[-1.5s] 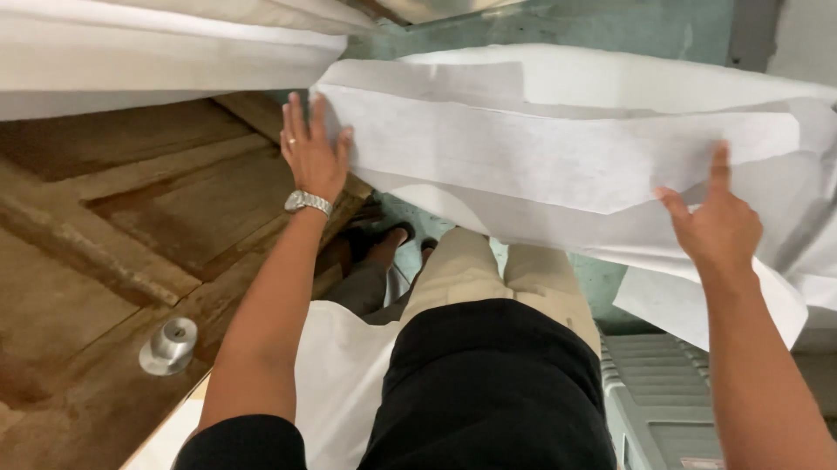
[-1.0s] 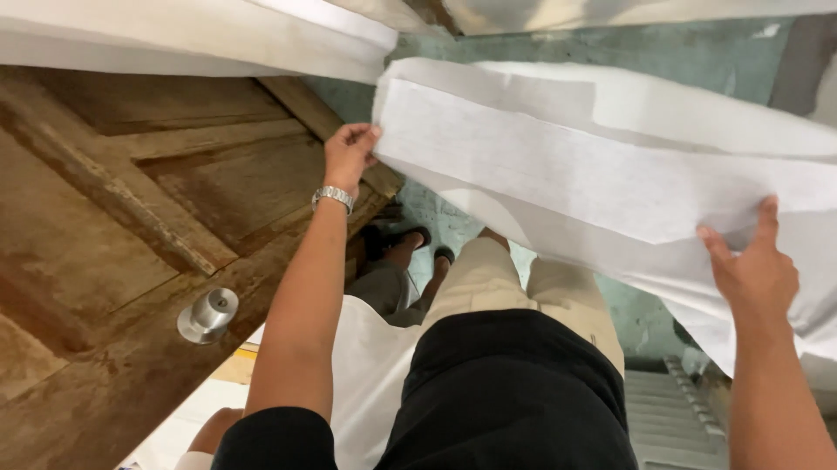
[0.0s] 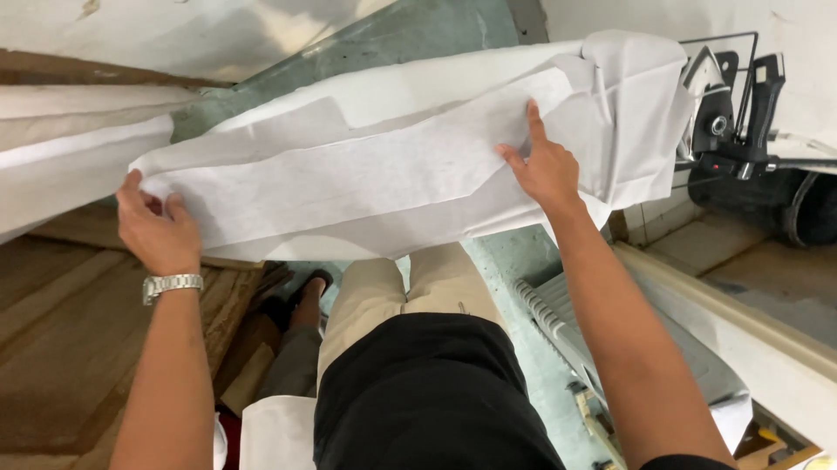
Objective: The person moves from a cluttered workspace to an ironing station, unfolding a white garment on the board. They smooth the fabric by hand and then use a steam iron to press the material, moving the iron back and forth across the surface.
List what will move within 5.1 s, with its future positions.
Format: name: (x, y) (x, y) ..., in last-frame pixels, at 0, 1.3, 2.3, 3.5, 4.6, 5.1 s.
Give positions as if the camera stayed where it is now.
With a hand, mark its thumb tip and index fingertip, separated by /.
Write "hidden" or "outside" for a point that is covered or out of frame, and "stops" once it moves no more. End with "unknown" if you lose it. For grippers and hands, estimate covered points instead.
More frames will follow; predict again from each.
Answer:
white interfacing strip with tapered end: (591, 215) (587, 205) (491, 246) (492, 270) (520, 183) (520, 183)
large white garment fabric panel: (464, 196) (476, 178) stops
left hand: (171, 197)/(134, 171) (366, 201)/(351, 153) (457, 264)/(462, 203) (447, 272)/(450, 247) (460, 162)/(484, 118) (461, 180)/(475, 147)
right hand: (500, 145)/(533, 102) (484, 143)/(529, 90) (496, 257)/(500, 260) (491, 281)/(492, 269) (502, 131)/(533, 81) (489, 141)/(524, 87)

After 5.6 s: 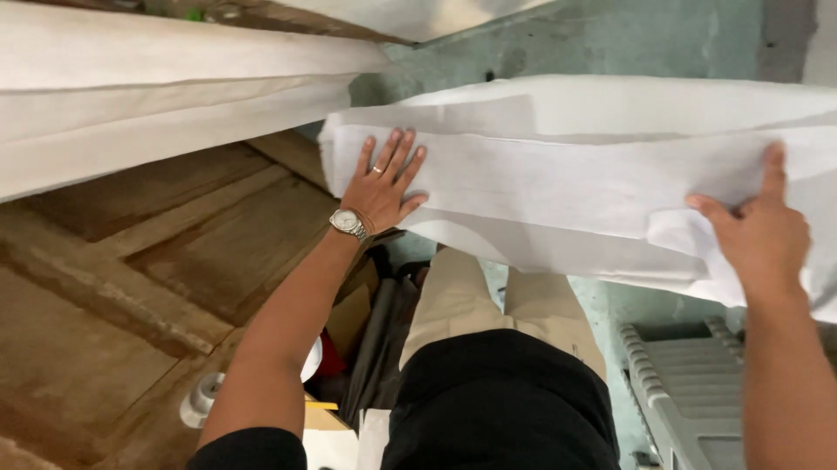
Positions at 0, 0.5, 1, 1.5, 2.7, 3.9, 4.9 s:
white interfacing strip with tapered end: (562, 180) (562, 180) (562, 180) (562, 180) (434, 133) (477, 134) (477, 134)
white interfacing strip with tapered end: (700, 248) (704, 245) (646, 269) (636, 364) (739, 347) (705, 293) (655, 248)
large white garment fabric panel: (621, 235) (621, 235) (621, 235) (621, 235) (603, 185) (660, 188) (673, 183)
left hand: (431, 196)/(426, 148) (370, 176)/(335, 132) (367, 154)/(299, 133) (506, 343)/(546, 250) (433, 165)/(402, 124) (510, 277)/(490, 266) (473, 209)/(435, 188)
right hand: (693, 195)/(783, 146) (706, 200)/(778, 163) (628, 213)/(687, 177) (650, 428)/(668, 448) (805, 397)/(794, 397) outside (834, 351)/(826, 346)

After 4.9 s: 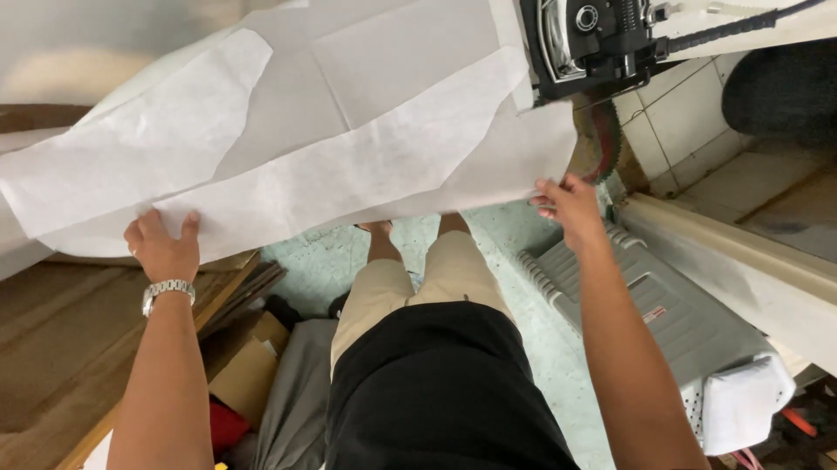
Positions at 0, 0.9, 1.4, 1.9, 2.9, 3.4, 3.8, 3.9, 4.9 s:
white interfacing strip with tapered end: (353, 170) (364, 159) (341, 173) (350, 175) (319, 192) stops
large white garment fabric panel: (314, 111) (316, 115) (286, 119) stops
left hand: (193, 213)/(154, 212) (202, 226)/(169, 231) (196, 235)/(202, 237) (213, 240)/(206, 232) (187, 246)/(175, 242) (174, 243)/(144, 243) (170, 227)/(151, 213) (179, 233)/(166, 210) (158, 238)/(122, 214)
right hand: (538, 180)/(540, 181) (539, 112)/(544, 105) (465, 117)/(472, 70) (450, 164)/(458, 141) (456, 223)/(460, 227) (464, 236)/(471, 233) (386, 259)/(398, 256) (374, 264)/(386, 264) (382, 234)/(394, 232)

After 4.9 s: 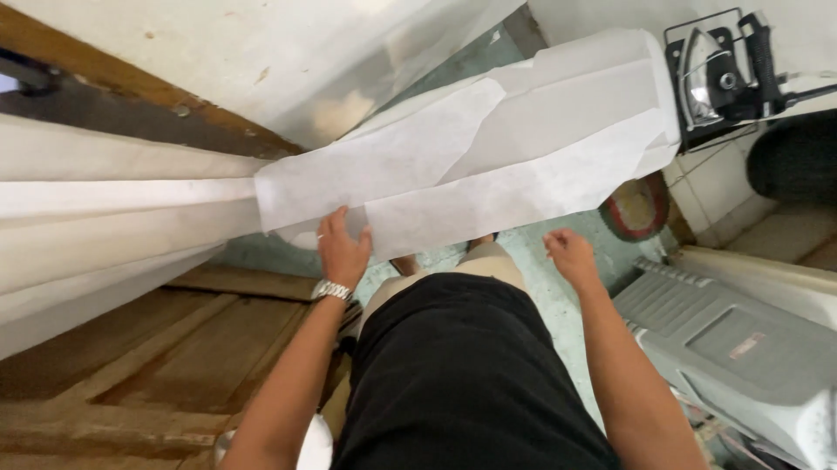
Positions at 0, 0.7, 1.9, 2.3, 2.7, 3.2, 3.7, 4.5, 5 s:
white interfacing strip with tapered end: (510, 196) (515, 193) outside (836, 395) (836, 395) hidden hidden hidden hidden
left hand: (368, 230)/(345, 206) (377, 227)/(355, 224) (655, 243)/(629, 241) (624, 226)/(600, 219) (538, 219)/(524, 208) (497, 211)/(489, 189) (406, 214)/(374, 208) (414, 180)/(376, 160) (430, 179)/(390, 159)
right hand: (545, 236)/(548, 238) (602, 187)/(608, 195) outside outside (770, 221)/(770, 217) (713, 88)/(749, 48) (526, 71)/(530, 45) (564, 107)/(582, 57) (588, 112)/(611, 63)

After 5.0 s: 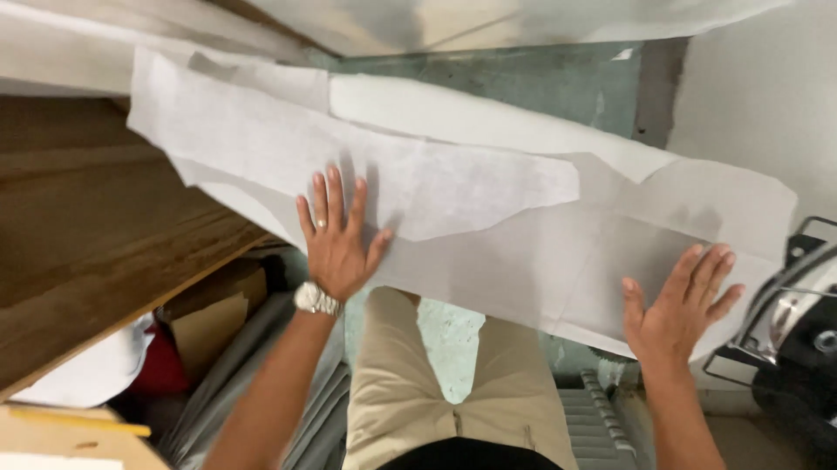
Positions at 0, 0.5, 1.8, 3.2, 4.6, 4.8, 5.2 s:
white interfacing strip with tapered end: (353, 163) (342, 163) (366, 172) (327, 175) (370, 189) (376, 183) (376, 183)
large white garment fabric panel: (471, 242) (457, 227) (483, 232) (370, 245) (512, 274) (516, 265) (516, 265)
left hand: (391, 231)/(359, 179) (414, 215)/(420, 167) (457, 231)/(472, 181) (176, 82)/(204, 103) (494, 254)/(491, 211) (493, 247)/(488, 205) (544, 259)/(557, 215)
right hand: (627, 282)/(699, 251) (489, 228)/(510, 196) (489, 229)/(523, 198) (508, 250)/(558, 209) (600, 310)/(642, 263) (593, 284)/(625, 246) (604, 276)/(643, 240)

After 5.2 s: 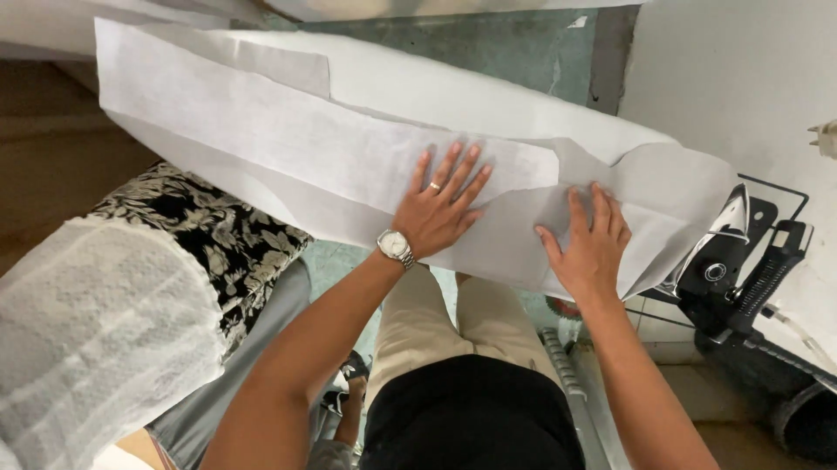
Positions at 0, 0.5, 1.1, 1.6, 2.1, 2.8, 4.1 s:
white interfacing strip with tapered end: (314, 137) (314, 137) (322, 147) (346, 152) (343, 145) (346, 154) (330, 160)
large white garment fabric panel: (438, 209) (438, 209) (437, 222) (430, 218) (408, 209) (403, 208) (441, 219)
left hand: (483, 212)/(493, 169) (460, 216)/(458, 170) (249, 134)/(205, 100) (211, 137)/(168, 113) (146, 103)/(141, 99) (159, 110)/(148, 108) (206, 95)/(159, 61)
right hand: (539, 227)/(573, 192) (508, 213)/(531, 180) (539, 180)/(571, 176) (564, 231)/(610, 198) (579, 182)/(594, 190) (574, 190)/(600, 179) (494, 215)/(525, 182)

